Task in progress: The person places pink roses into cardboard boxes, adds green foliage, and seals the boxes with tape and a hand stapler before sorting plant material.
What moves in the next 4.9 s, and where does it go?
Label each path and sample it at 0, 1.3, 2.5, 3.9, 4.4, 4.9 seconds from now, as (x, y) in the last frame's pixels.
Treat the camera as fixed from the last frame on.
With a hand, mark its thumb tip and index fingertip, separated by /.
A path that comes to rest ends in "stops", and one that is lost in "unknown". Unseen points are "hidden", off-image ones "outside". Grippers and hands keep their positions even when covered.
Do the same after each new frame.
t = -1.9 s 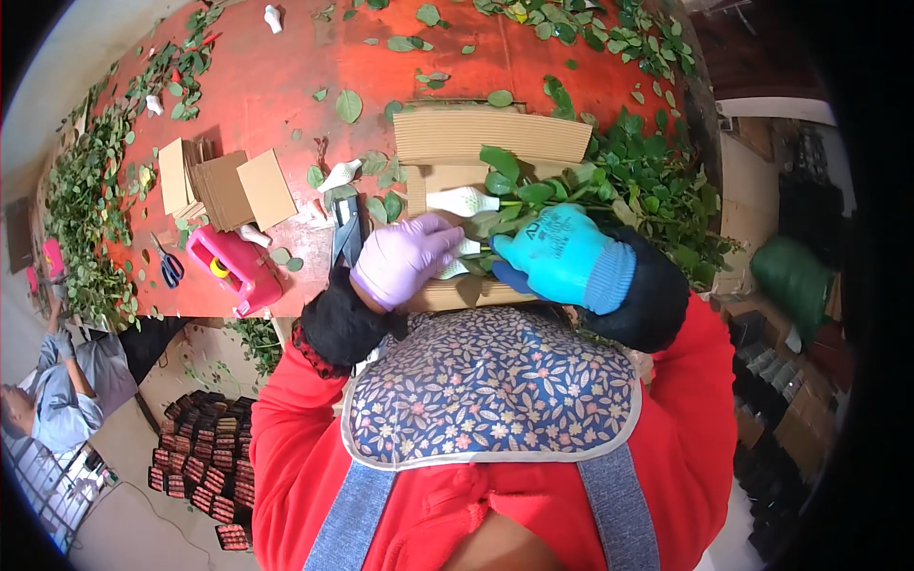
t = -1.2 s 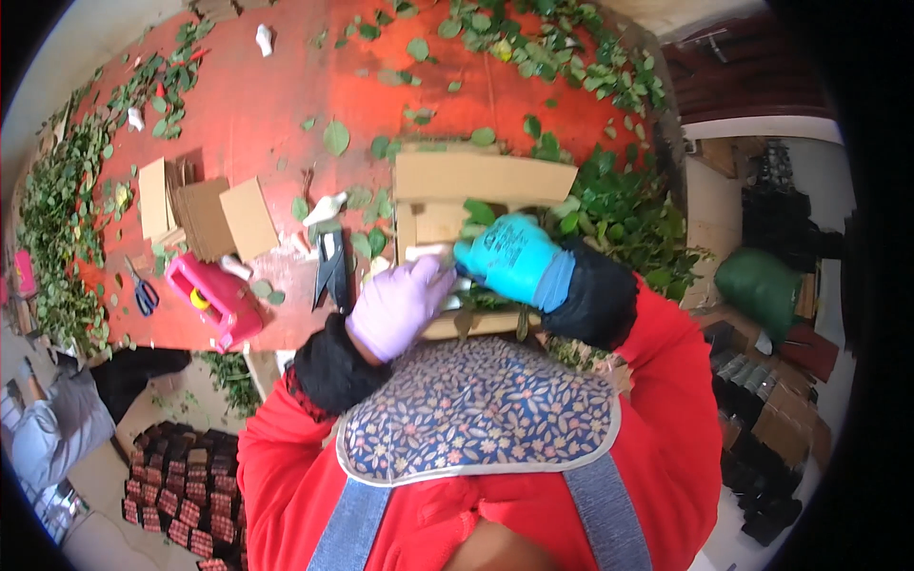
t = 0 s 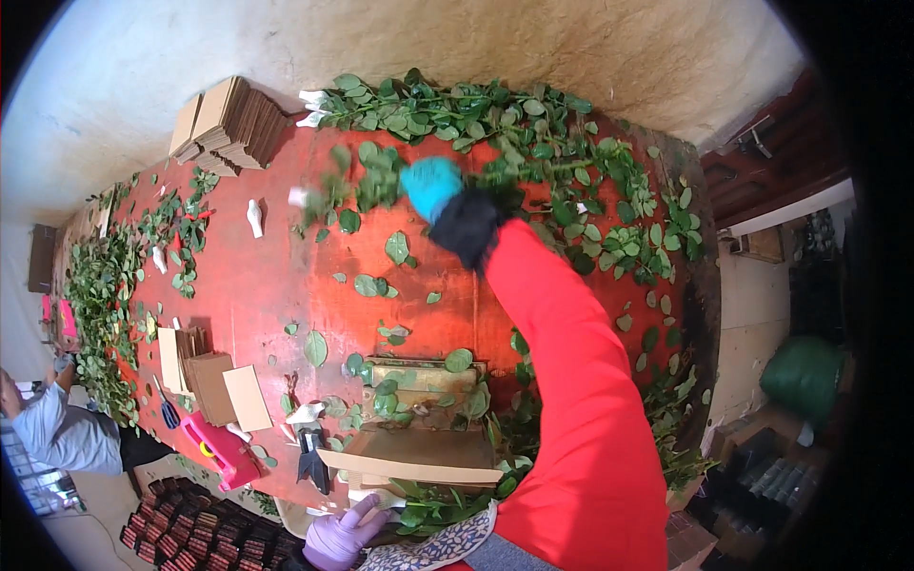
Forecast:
pile of leafy roses: (471, 117) (413, 262) (433, 337) stops
pink rose with leafy stem: hidden hidden hidden (387, 149) (387, 168) (415, 156)
leafy rose with white net sleeve: hidden hidden hidden (373, 143) (321, 194) (321, 310)
white net bud sleeve: hidden hidden hidden (304, 92) (310, 237) (336, 387)
left hand: (363, 526)/(388, 509) (374, 518)/(389, 503) (383, 517)/(394, 496) (381, 509)/(398, 495) stops
right hand: (418, 182)/(422, 181) (472, 199)/(462, 187) (581, 470)/(582, 468) (453, 198)/(452, 165) (429, 144)/(388, 106) (494, 180)/(449, 137)

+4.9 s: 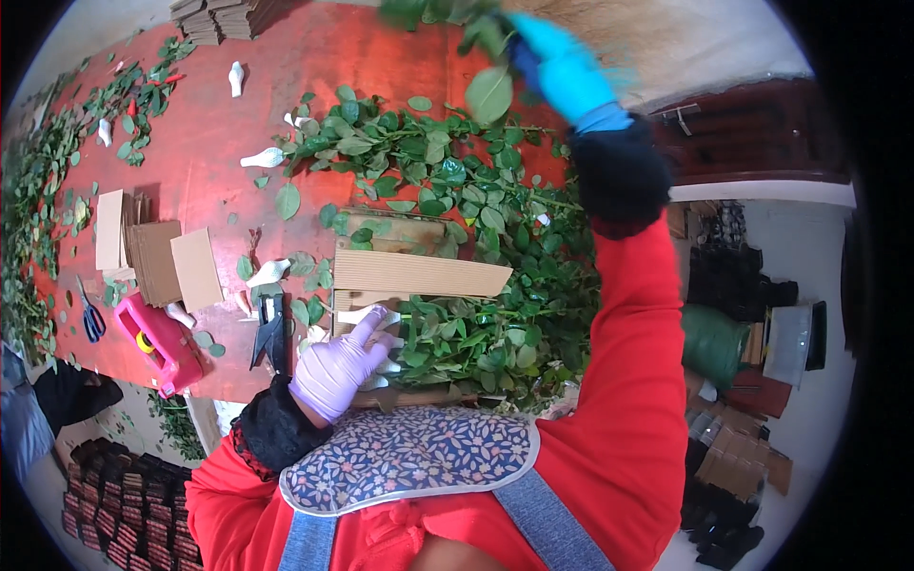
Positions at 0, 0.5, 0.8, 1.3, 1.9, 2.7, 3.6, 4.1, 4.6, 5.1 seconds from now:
pink rose with leafy stem: (471, 21) (454, 309) (465, 301) (437, 303) (429, 294) (409, 299) (403, 293) (412, 303) (417, 314) (417, 314)
white net bud sleeve: (360, 185) (362, 317) (392, 287) (391, 297) (386, 286) (373, 300) (344, 297) hidden hidden hidden
left hand: (368, 360)/(388, 341) (365, 352)/(384, 332) (369, 350)/(392, 325) (366, 345)/(388, 321) (362, 345)/(388, 324) (332, 321)/(327, 319) (300, 298)/(301, 302) (362, 335)/(354, 324) (339, 356)/(330, 336) (353, 384)/(354, 376)
right hand: (518, 49)/(503, 17) (538, 297)/(504, 275) (529, 311)/(507, 285) (436, 315)/(431, 295) (434, 302)/(429, 287) (420, 305)/(416, 287) (424, 305)/(422, 287) (425, 337)/(418, 316) (441, 348)/(428, 326) (411, 380)/(390, 343)

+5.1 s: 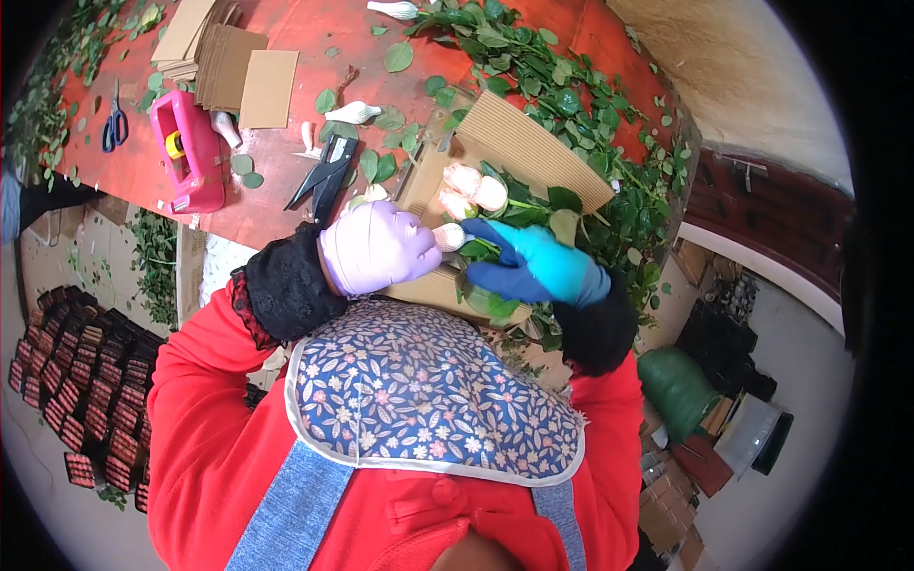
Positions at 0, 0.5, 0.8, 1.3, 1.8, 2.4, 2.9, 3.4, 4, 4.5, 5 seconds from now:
pink rose with leafy stem: (461, 258) (466, 256) (451, 258) (451, 258) (453, 253) (445, 250) stops
white net bud sleeve: (444, 237) (445, 225) (446, 219) (342, 191) hidden hidden hidden hidden hidden hidden hidden
white net bud sleeve: (440, 250) (450, 252) (428, 247) (428, 247) (428, 247) (416, 234) hidden hidden hidden hidden hidden
left hand: (411, 259)/(417, 249) (402, 256)/(410, 245) (422, 209)/(416, 201) (305, 203)/(301, 198) (300, 259)/(299, 236) (379, 227)/(371, 220) (278, 249)/(275, 237) (414, 249)/(434, 247) (398, 224)/(416, 219) (390, 224)/(412, 215) (418, 231)/(445, 220)
right hand: (482, 273)/(468, 229) (473, 276)/(475, 235) (492, 255)/(503, 252) (495, 255)/(496, 253) (457, 280)/(470, 249) (468, 269)/(483, 273) (469, 267)/(487, 271) (483, 269)/(491, 257) (478, 262)/(495, 242) (477, 261)/(494, 244) (478, 255)/(483, 246)

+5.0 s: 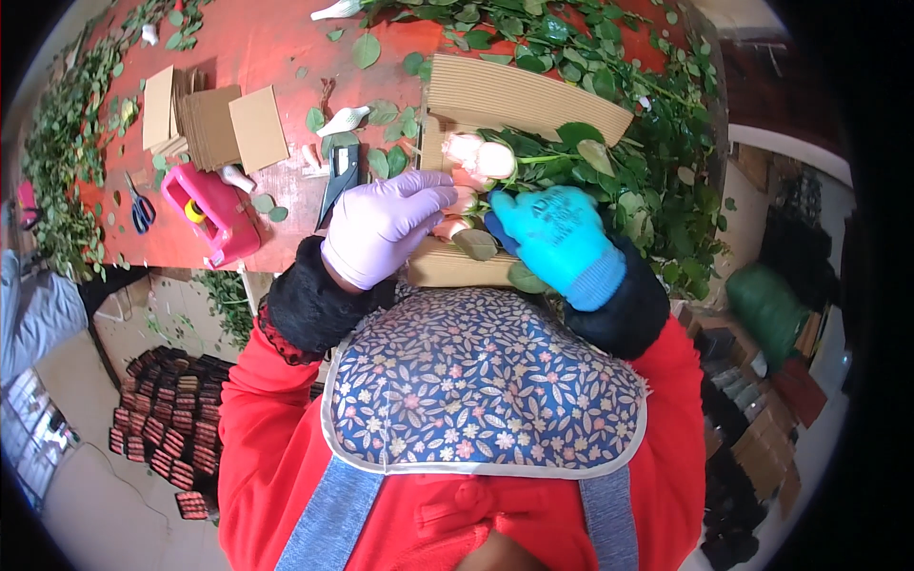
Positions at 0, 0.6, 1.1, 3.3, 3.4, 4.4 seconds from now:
pink rose with leafy stem: (524, 160) (524, 160) (516, 166) (475, 135) (476, 135) (491, 138)
left hand: (434, 219)/(456, 200) (452, 238)/(471, 219) (470, 225)/(482, 202) (454, 214)/(477, 170) (453, 208)/(478, 158) (353, 194)/(369, 156)
right hand: (511, 223)/(513, 211) (519, 201)/(525, 187) (513, 204)/(512, 195) (493, 152)/(495, 138) (488, 153)/(493, 144) (504, 169)/(504, 143)

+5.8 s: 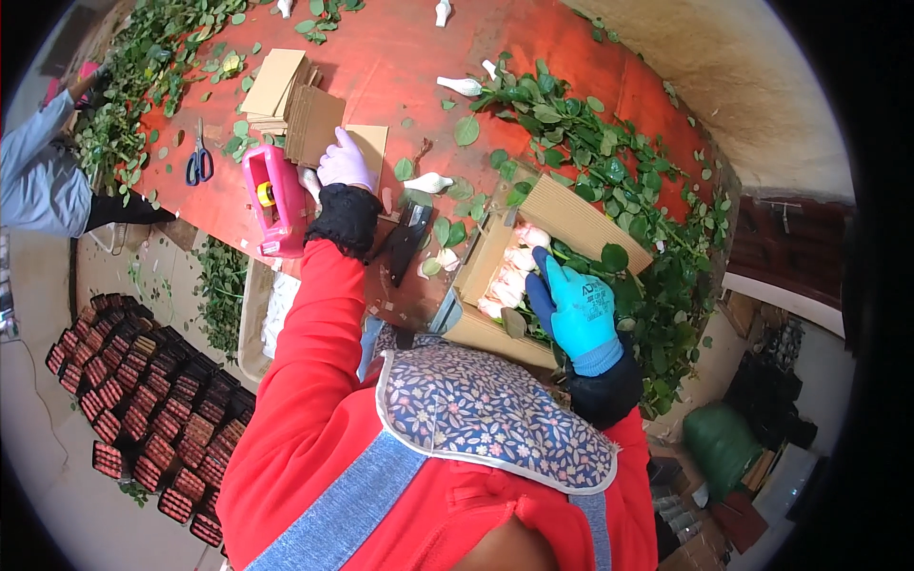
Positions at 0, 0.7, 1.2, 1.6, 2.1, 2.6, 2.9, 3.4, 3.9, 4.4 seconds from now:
corrugated cardboard wrapper: (543, 271) (543, 271) (543, 271) (543, 271) (531, 266) (533, 252) (531, 250) (539, 273) (537, 254) (536, 240)
small cardboard divider sheet: (364, 154) (551, 266) (537, 275) (538, 273) (514, 247) (504, 231) (531, 223) (535, 235) (535, 235) hidden
left hand: (367, 170)/(337, 131) (513, 245)/(517, 228) (474, 257)/(474, 247) (516, 285)/(532, 261) (492, 255)/(508, 225) (481, 233)/(495, 209) (503, 224)/(501, 220) (497, 309)/(518, 275) (490, 263)/(518, 213) (535, 214)/(526, 205)
right hand: (536, 281)/(544, 252) (558, 278)/(544, 280) (547, 279)/(542, 299) (537, 272)/(539, 294) (515, 338)/(499, 305) (528, 284)/(536, 289) (531, 253)/(543, 252) (530, 276)/(545, 272) (553, 195)/(562, 156) (551, 191)/(560, 183)

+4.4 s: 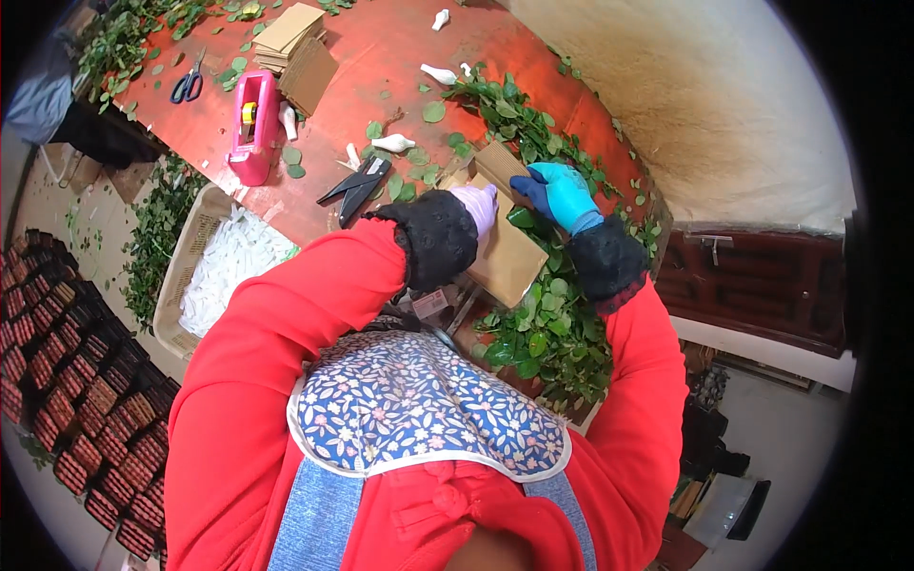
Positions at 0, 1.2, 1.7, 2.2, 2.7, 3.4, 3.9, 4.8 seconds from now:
corrugated cardboard wrapper: (493, 228) (470, 227) (478, 230) (462, 221) (456, 212) (463, 212) (481, 239) (505, 257)
black hand stapler: (358, 187) (358, 187) (358, 187) (358, 187) (358, 187) (358, 187) (384, 166) (420, 209)
left hand: (495, 205)/(485, 197) (452, 179)/(446, 201) (446, 200)/(434, 199) (428, 186)/(418, 187) (422, 175)/(413, 175) (422, 184)/(415, 186) (400, 180)/(398, 186) (368, 243)/(407, 211)
right hand: (516, 183)/(525, 179) (498, 235)/(497, 227) (555, 282)/(559, 262) (497, 308)/(540, 278) (506, 278)/(522, 258) (433, 241)/(466, 194) (432, 263)/(450, 208) (458, 278)/(474, 229)

